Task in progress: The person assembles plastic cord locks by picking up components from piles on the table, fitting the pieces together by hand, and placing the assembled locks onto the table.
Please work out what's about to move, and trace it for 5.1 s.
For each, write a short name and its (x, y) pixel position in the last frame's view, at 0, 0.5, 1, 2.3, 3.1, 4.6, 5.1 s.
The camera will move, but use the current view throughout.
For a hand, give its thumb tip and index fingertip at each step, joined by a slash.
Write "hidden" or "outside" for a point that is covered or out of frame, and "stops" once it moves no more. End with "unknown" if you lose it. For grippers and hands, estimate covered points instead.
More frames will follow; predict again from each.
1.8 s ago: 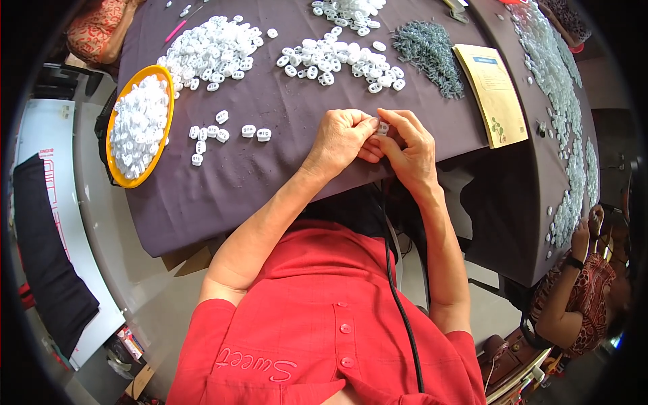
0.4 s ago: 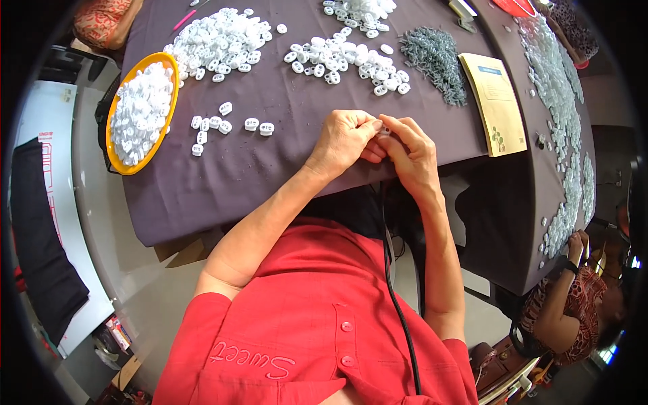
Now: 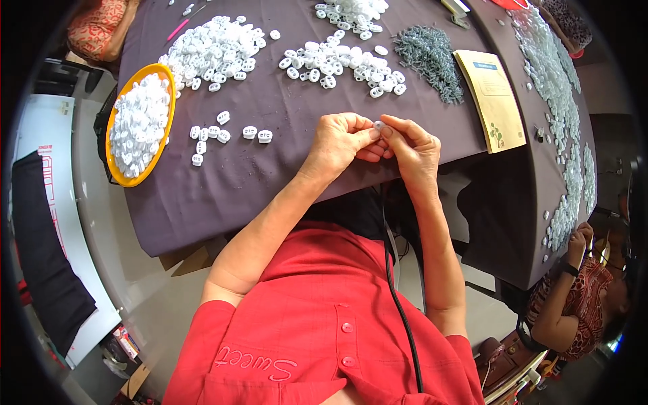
right hand: (385, 129)/(382, 118) (386, 127)/(386, 117) (397, 123)/(395, 113) (390, 127)/(388, 117) (384, 134)/(383, 117) (379, 140)/(378, 122) (377, 140)/(378, 124)

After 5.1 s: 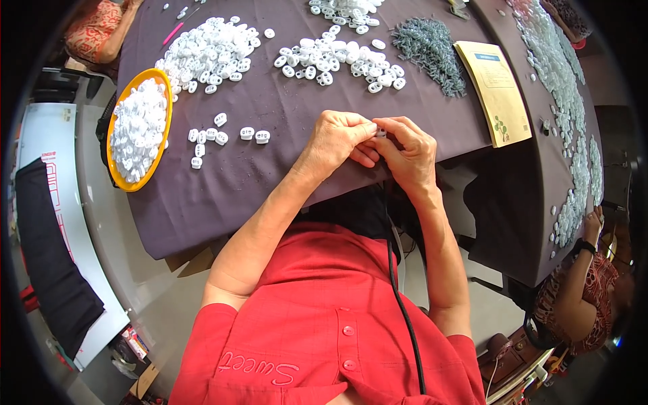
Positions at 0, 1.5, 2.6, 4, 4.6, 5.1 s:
white oval cord lock shell: (381, 133) (378, 122) (361, 110) stops
white oval cord lock shell: (375, 87) (375, 87) (375, 87) (388, 107) (383, 115) (380, 117)
small gray cord lock insert: hidden hidden (361, 121) (376, 121) (372, 122) hidden
left hand: (374, 122)/(379, 132) (374, 118)/(379, 129) (357, 120)/(360, 125) (372, 119)/(368, 121) (371, 121)/(368, 125) (378, 121)/(375, 128)
right hand: (378, 137)/(378, 121) (383, 128)/(377, 115) (370, 110)/(371, 105) (389, 109)/(388, 101) (387, 118)/(383, 107) (384, 122)/(381, 109)

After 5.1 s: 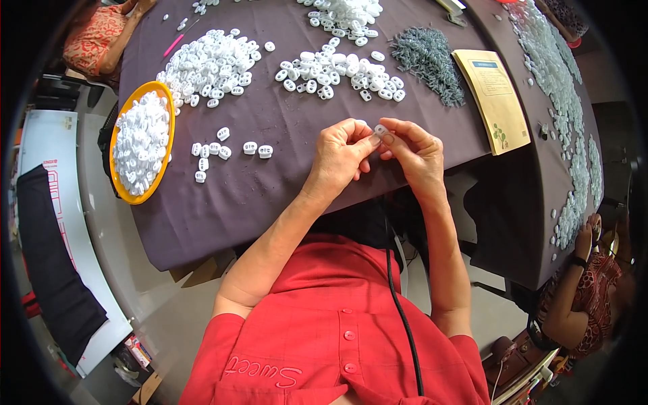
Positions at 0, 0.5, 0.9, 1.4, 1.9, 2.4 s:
white oval cord lock shell: (381, 131) (377, 130) (373, 134) (371, 136) (375, 138) (374, 142)
left hand: (379, 134)/(376, 141) (375, 131)/(379, 137) (365, 127)/(371, 129) (364, 128)/(372, 134) (367, 127)/(373, 136) (367, 132)/(374, 140)
right hand: (384, 135)/(382, 122) (382, 137)/(378, 121) (376, 143)/(375, 119) (376, 144)/(379, 119) (367, 146)/(372, 124) (376, 149)/(371, 131)

